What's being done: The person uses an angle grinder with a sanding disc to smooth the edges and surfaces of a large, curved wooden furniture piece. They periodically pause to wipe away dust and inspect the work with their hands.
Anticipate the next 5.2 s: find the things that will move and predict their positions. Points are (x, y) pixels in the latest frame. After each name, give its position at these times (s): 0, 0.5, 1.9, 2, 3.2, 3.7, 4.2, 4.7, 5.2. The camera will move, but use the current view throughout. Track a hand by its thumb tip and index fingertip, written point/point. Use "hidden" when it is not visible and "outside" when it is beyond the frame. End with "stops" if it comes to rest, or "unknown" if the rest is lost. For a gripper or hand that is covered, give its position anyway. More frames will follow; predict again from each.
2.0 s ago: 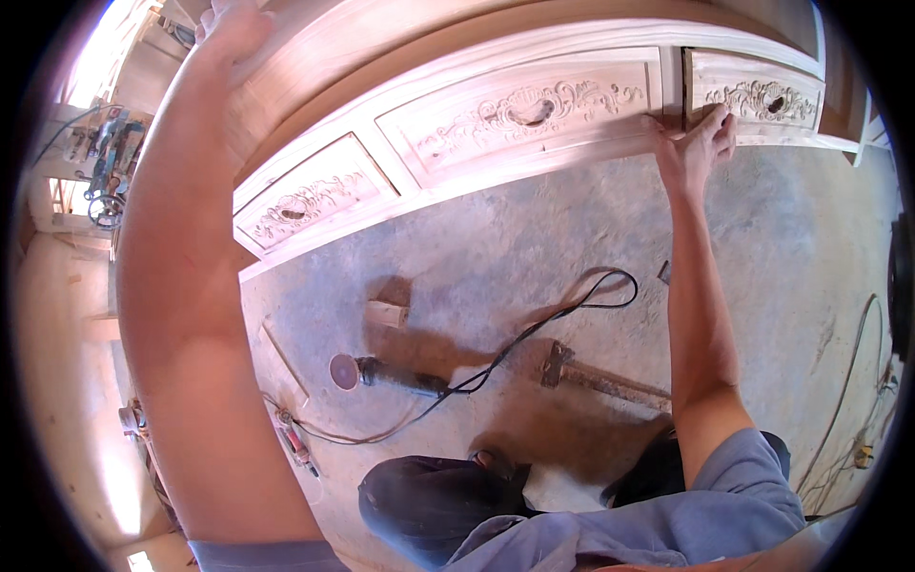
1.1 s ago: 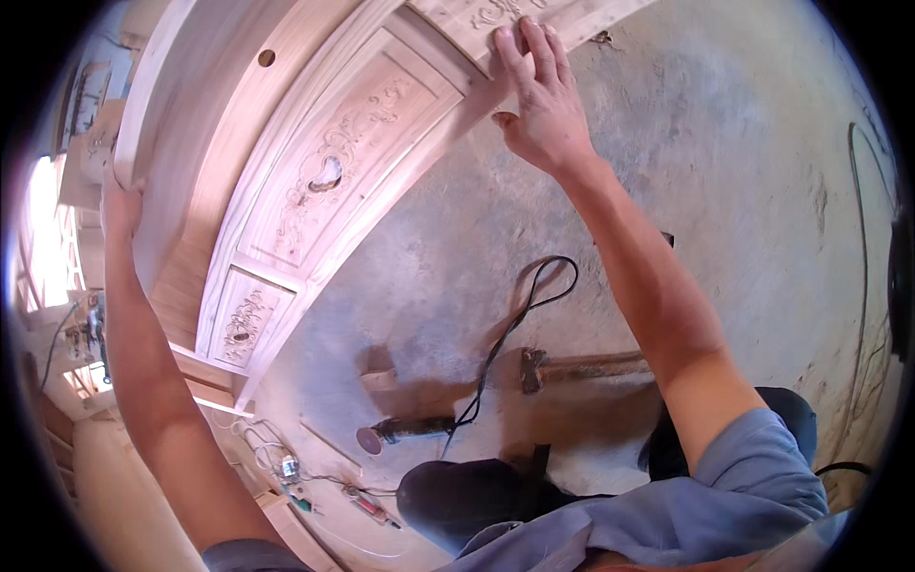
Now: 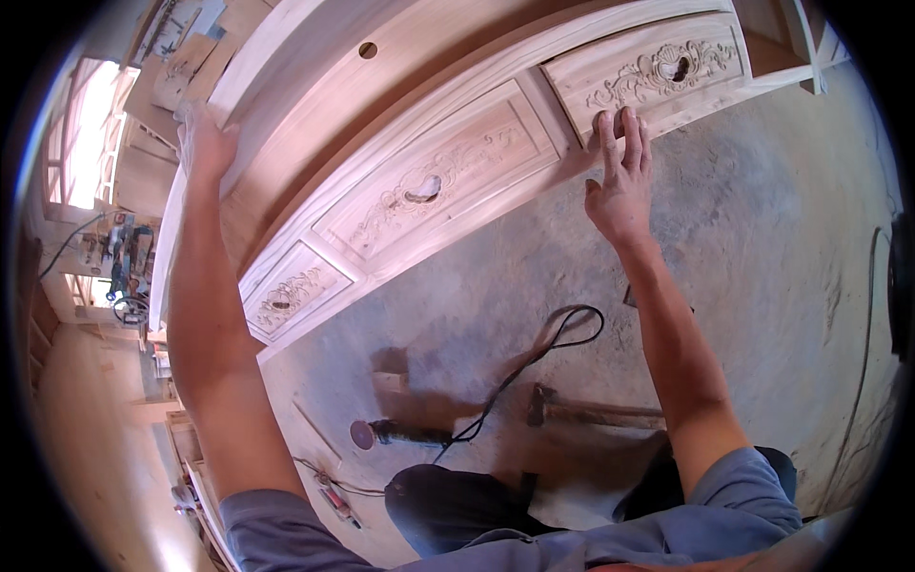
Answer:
wide carved wooden drawer: (432, 183) (432, 183) (432, 183) (432, 183) (506, 244) (505, 259) (492, 274) (489, 282) (501, 337)
left hand: (232, 124)/(201, 102) (223, 135)/(208, 114) (231, 201)/(210, 182) (240, 242)/(216, 215) (244, 332)/(213, 303) (395, 336)/(394, 329) (418, 302)/(437, 292) (412, 324)/(408, 325) (399, 397)/(407, 400)
right hand: (601, 178)/(604, 115) (541, 221)/(535, 202) (478, 258)/(472, 248) (492, 271)/(485, 260) (514, 242)/(519, 227) (521, 249)/(521, 243) (492, 288)/(497, 265) (479, 309)/(481, 283) (513, 348)/(513, 347)

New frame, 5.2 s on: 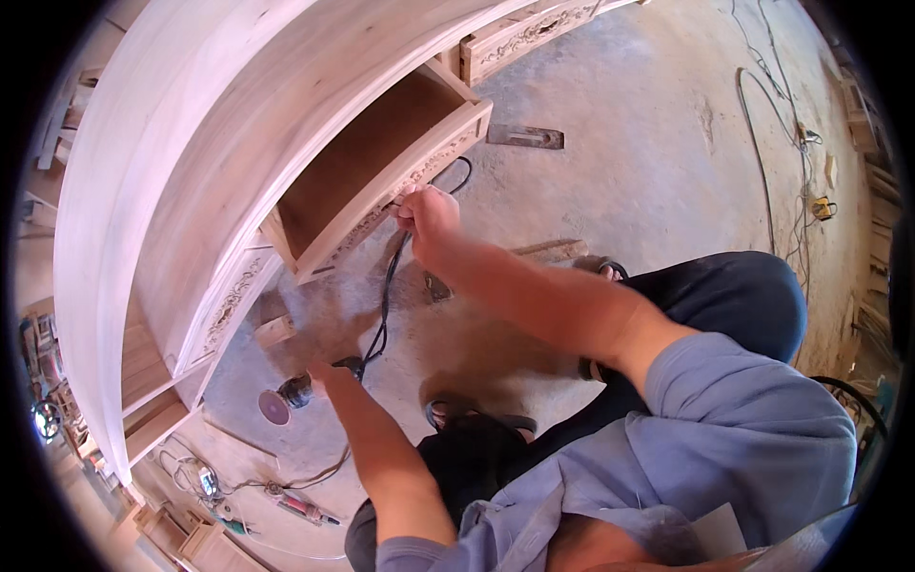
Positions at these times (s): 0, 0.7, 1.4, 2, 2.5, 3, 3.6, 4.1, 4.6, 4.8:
corded angle grinder with orange sanding disc: (309, 385) (296, 337) hidden hidden hidden hidden (681, 238) (487, 227) (395, 258) (478, 204)
wide carved wooden drawer: (389, 193) (396, 166) stops
left hand: (307, 336)/(316, 340) (351, 336)/(328, 327) (616, 441)/(582, 423) (500, 351)/(491, 339) (600, 167)/(591, 137) (399, 385)/(411, 375) (571, 152)/(641, 129) (404, 215)/(503, 161) (405, 217)/(421, 214) (494, 180)/(494, 181)
right hand: (402, 211)/(403, 208) (426, 360)/(385, 339) outside unknown

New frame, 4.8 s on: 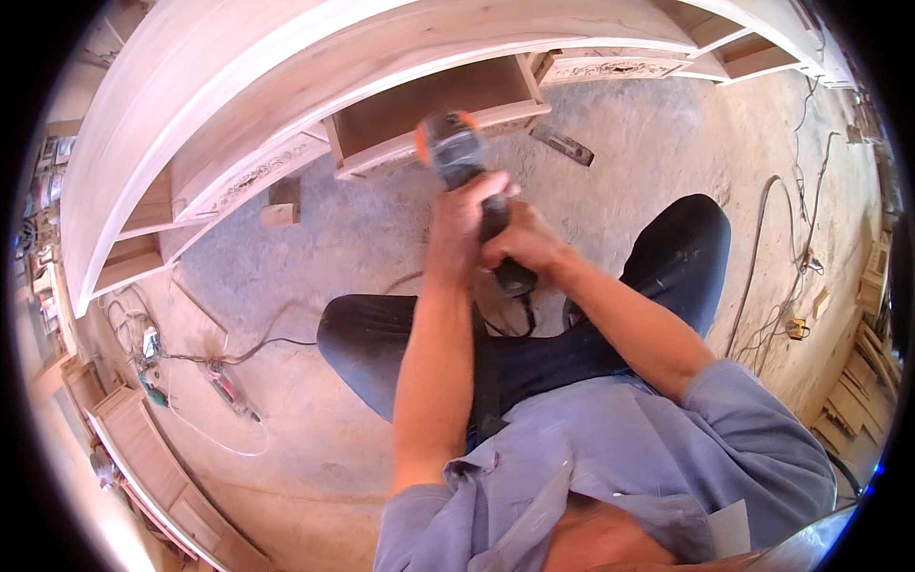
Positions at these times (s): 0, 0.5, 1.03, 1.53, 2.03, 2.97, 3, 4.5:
corded angle grinder with orange sanding disc: (475, 189) (484, 184) (496, 174) (525, 171) (402, 206) (457, 180) (439, 184) (461, 182)
left hand: (494, 177)/(495, 178) (505, 174)/(504, 175) (519, 169)/(516, 171) (550, 166)/(547, 169) (423, 186)/(428, 184) (478, 157)/(477, 162) (460, 160)/(461, 164) (486, 165)/(482, 167)
right hand: (487, 254)/(481, 236) (498, 249)/(498, 222) (505, 245)/(510, 211) (527, 239)/(530, 220) (428, 259)/(428, 227) (464, 243)/(456, 230) (451, 245)/(446, 233) (473, 243)/(481, 205)

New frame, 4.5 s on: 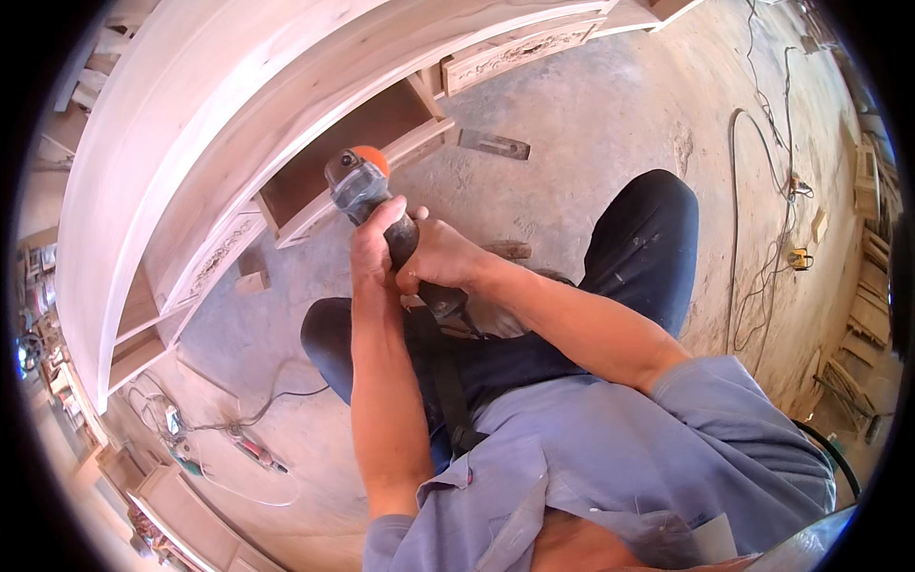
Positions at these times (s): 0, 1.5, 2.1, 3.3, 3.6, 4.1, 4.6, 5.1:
corded angle grinder with orange sanding disc: (386, 222) (327, 261) (333, 277) (416, 225) (449, 192) (337, 272) (594, 122) (622, 135)
wide carved wooden drawer: (357, 172) (357, 172) (357, 172) (357, 172) (357, 172) (357, 172) (361, 174) (345, 139)
left hand: (404, 200)/(405, 200) (331, 236)/(339, 229) (346, 262)/(353, 256) (440, 228)/(437, 222) (474, 199)/(465, 198) (344, 258)/(351, 251) (356, 187)/(364, 180) (316, 152)/(310, 143)
right hand: (408, 280)/(416, 236) (354, 302)/(353, 289) (372, 322)/(360, 289) (438, 287)/(432, 231) (456, 271)/(449, 246) (370, 322)/(363, 277) (590, 175)/(579, 164) (638, 194)/(611, 176)

